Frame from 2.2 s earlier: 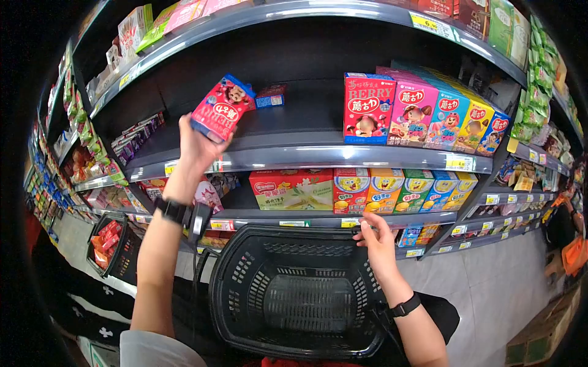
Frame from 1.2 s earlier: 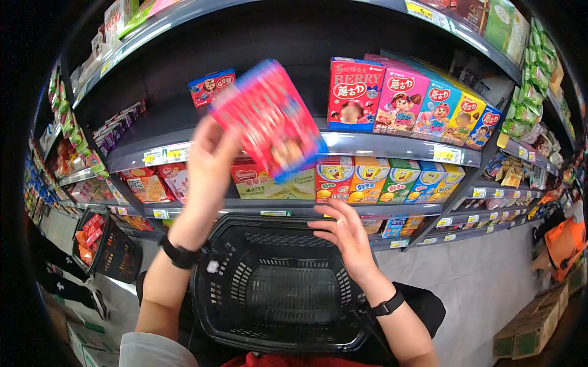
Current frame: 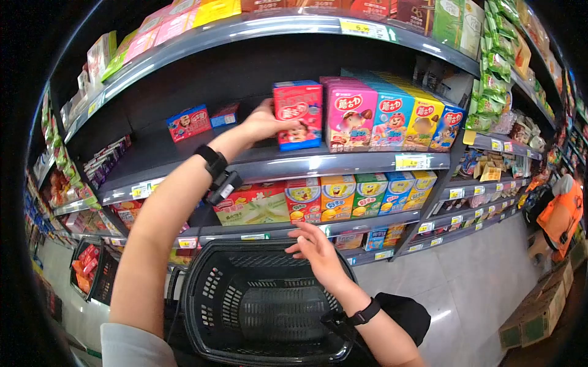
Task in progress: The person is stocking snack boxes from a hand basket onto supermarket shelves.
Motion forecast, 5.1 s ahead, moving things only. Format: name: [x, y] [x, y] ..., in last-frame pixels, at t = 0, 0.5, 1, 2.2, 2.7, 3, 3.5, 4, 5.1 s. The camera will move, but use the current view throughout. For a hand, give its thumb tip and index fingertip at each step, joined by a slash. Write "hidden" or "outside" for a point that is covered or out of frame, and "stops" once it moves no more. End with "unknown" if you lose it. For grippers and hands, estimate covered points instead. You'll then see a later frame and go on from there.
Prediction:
red and blue Berry snack box: [299, 116] [308, 96] hidden hidden hidden hidden hidden hidden hidden
red and blue Berry snack box: [294, 96] [302, 80] hidden hidden hidden hidden hidden hidden hidden
red and blue Berry snack box: [225, 116] [225, 116] [225, 116] [252, 110] [256, 168] [285, 210] [273, 134] [290, 96] [320, 92]
left hand: [299, 124]/[286, 106] [304, 107]/[304, 96] [317, 119]/[327, 103] [239, 117]/[237, 98] [226, 196]/[229, 135] [252, 209]/[252, 151] [268, 164]/[260, 137] [284, 99]/[280, 90] [218, 83]/[221, 74]
right hand: [301, 239]/[297, 222] [312, 227]/[312, 213] [304, 228]/[306, 215] [303, 230]/[305, 219] [312, 212]/[300, 203] [305, 227]/[307, 208] [320, 216]/[329, 193] [318, 217]/[324, 199] [312, 220]/[315, 204]

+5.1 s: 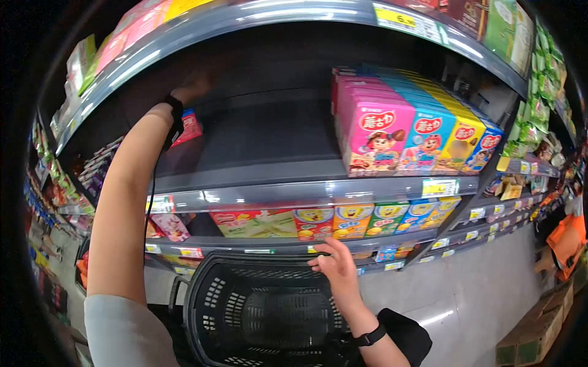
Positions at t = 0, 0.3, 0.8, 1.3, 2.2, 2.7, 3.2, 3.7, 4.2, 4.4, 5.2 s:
red and blue Berry snack box: [187, 128] [179, 128] [212, 194] [271, 265] [228, 285] [173, 130] [309, 88] hidden hidden hidden hidden
black plastic shopping basket: [271, 317] [271, 317] [271, 317] [271, 317] [271, 317] [271, 317] [271, 317] [271, 317] [271, 317] [283, 316] [377, 316]
left hand: [216, 79]/[220, 68] [187, 123]/[188, 106] [187, 197]/[190, 191] [264, 319]/[245, 286] [215, 282]/[196, 251] [196, 143]/[190, 124] [297, 102]/[295, 93] [328, 99]/[329, 92] [311, 92]/[314, 87] [241, 160]/[247, 161] [288, 329]/[296, 310]
right hand: [322, 259]/[326, 237] [315, 260]/[320, 240] [302, 260]/[284, 253] [283, 274]/[307, 246] [251, 301]/[257, 286] [303, 270]/[301, 252] [335, 259]/[332, 241] [323, 260]/[317, 248] [316, 276]/[321, 262] [300, 353]/[301, 334] outside/[360, 366]

